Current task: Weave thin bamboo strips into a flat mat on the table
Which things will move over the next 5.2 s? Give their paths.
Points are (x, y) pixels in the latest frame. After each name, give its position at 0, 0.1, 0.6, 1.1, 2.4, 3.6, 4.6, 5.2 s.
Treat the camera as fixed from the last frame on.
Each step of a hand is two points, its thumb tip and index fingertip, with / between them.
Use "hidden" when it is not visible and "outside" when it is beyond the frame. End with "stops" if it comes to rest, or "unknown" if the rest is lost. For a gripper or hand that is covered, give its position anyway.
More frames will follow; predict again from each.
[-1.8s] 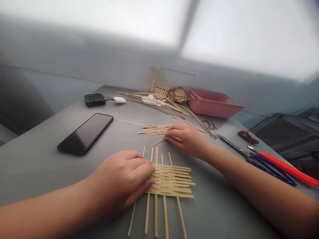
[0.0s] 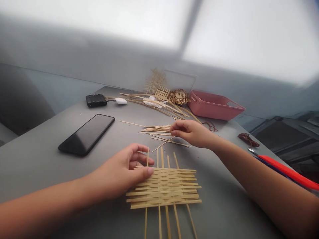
woven bamboo mat: (164, 187) (163, 188) (165, 191) (164, 192) (155, 181) (159, 186) stops
thin bamboo strip: hidden hidden (166, 141) (164, 140) (183, 148) (175, 160) (172, 160) (169, 159)
left hand: (156, 172)/(149, 153) (157, 174)/(150, 153) (159, 174)/(152, 157) (160, 174)/(153, 159) (148, 160)/(139, 154) (159, 165)/(146, 152) (159, 164)/(148, 149) (159, 163)/(149, 149)
right hand: (171, 134)/(171, 136) (172, 134)/(172, 136) (172, 136)/(172, 138) (171, 142)/(172, 143) (185, 149)/(186, 152) (179, 165)/(178, 152) (177, 163)/(182, 165) (174, 160)/(178, 163)

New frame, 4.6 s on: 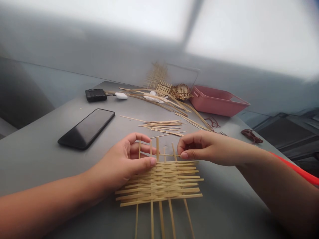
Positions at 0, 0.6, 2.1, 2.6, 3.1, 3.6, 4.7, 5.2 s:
thin bamboo strip: (173, 155) (170, 154) (163, 155) (161, 154) (159, 153) (162, 155) (162, 156) (161, 158)
left hand: (160, 158)/(148, 144) (160, 158)/(149, 143) (159, 161)/(146, 150) (160, 161)/(147, 150) (158, 169)/(148, 135) (155, 181)/(153, 144) (154, 179)/(155, 146) (154, 179)/(156, 149)
right hand: (179, 157)/(184, 160) (176, 154)/(180, 158) (183, 158)/(188, 159) (183, 159)/(186, 159) (176, 157)/(176, 156) (186, 155)/(184, 160) (181, 154)/(184, 160) (166, 177)/(171, 165)

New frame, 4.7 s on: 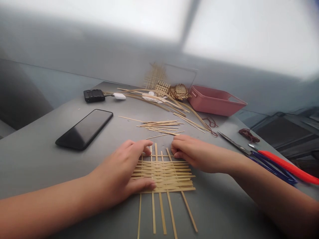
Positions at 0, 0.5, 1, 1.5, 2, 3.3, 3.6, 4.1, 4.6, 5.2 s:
thin bamboo strip: (159, 156) (158, 157) (158, 161) (158, 161) (158, 161) (160, 161) (160, 161) stops
left hand: (151, 178)/(152, 146) (151, 178)/(154, 149) (150, 180)/(155, 152) (151, 179)/(155, 153) (151, 178)/(151, 159) (151, 178)/(153, 152) (152, 179)/(153, 153) (150, 168)/(154, 152) stops
right hand: (178, 154)/(181, 160) (163, 177)/(168, 165) (163, 176)/(172, 168) (164, 175)/(172, 169) (164, 175)/(171, 169) (181, 200)/(169, 165) (181, 187)/(171, 159) (173, 131)/(175, 135) (174, 129)/(170, 130) (170, 135)/(169, 135)

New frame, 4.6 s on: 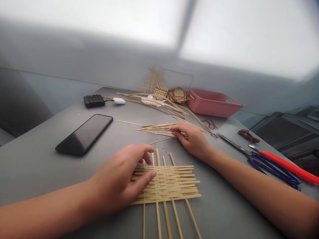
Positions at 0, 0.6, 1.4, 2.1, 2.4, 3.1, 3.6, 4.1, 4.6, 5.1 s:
thin bamboo strip: hidden hidden (172, 133) (179, 124) (149, 148) (148, 152) (150, 150) (150, 154) (159, 173) (160, 189)
left hand: (150, 170)/(154, 154) (150, 170)/(155, 154) (151, 166)/(154, 154) (151, 151)/(147, 147) (156, 154)/(156, 154) (152, 155)/(156, 157) (158, 155)/(157, 156) (154, 155)/(154, 166) (159, 177)/(154, 194) (164, 180)/(157, 197)
right hand: (173, 131)/(170, 133) (169, 137)/(169, 138) (171, 132)/(172, 137) (177, 125)/(171, 128) (166, 155)/(164, 171) (157, 172)/(163, 194) (157, 171)/(164, 189) (157, 179)/(165, 197) (159, 172)/(157, 179) (161, 179)/(162, 181)

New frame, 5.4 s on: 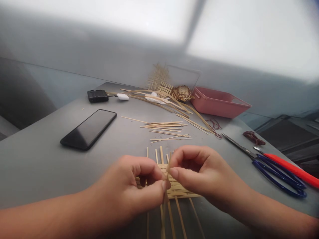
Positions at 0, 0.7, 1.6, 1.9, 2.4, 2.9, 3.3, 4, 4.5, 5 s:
thin bamboo strip: (165, 191) (165, 192) (165, 181) (164, 179) (164, 175) (170, 185) (166, 163) (183, 142) (171, 135) (171, 134)
fine bamboo sliver: hidden (175, 154) (176, 158) (157, 165) (151, 181) (184, 170) (210, 161) hidden hidden hidden
left hand: (169, 183)/(159, 201) (169, 180)/(164, 196) (170, 173)/(163, 185) (170, 173)/(163, 180) (167, 164)/(164, 176) (166, 157)/(161, 170) (157, 143)/(152, 152) (155, 143)/(156, 135) (147, 135)/(146, 134) (145, 136)/(146, 136)
right hand: (170, 176)/(173, 177) (175, 155)/(181, 159) (161, 177)/(173, 178) (161, 176)/(168, 181) (158, 184)/(167, 187) (163, 173)/(170, 178) (176, 157)/(183, 163) (181, 135)/(178, 137) (183, 128)/(182, 129) (177, 131)/(177, 136)

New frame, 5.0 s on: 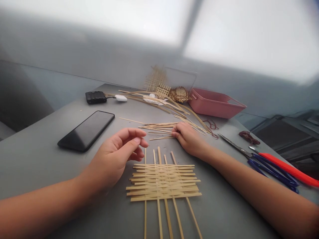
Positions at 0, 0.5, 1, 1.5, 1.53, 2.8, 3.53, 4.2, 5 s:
woven bamboo mat: (162, 181) (162, 181) (162, 181) (162, 181) (162, 181) (164, 184) (161, 175) (158, 188) (152, 188)
thin bamboo strip: (163, 165) (163, 165) (163, 165) (163, 165) (163, 165) (163, 164) (161, 157) (159, 165) (153, 166)
thin bamboo strip: (168, 135) (168, 135) (177, 129) (174, 134) (173, 134) (182, 145) (180, 147) (174, 158) (171, 160)
left hand: (143, 137)/(143, 137) (143, 137)/(142, 138) (145, 139)/(143, 138) (153, 168)/(150, 160) (152, 170)/(149, 161) (151, 162)/(139, 166) (154, 148)/(150, 148) (161, 160)/(153, 151) (153, 144)/(159, 158)
right hand: (174, 132)/(174, 137) (174, 133)/(172, 137) (178, 129)/(178, 132) (176, 137)/(178, 141) (176, 135)/(178, 140) (181, 147)/(182, 150) (182, 149)/(182, 152) (175, 160)/(179, 163) (173, 161)/(178, 166)

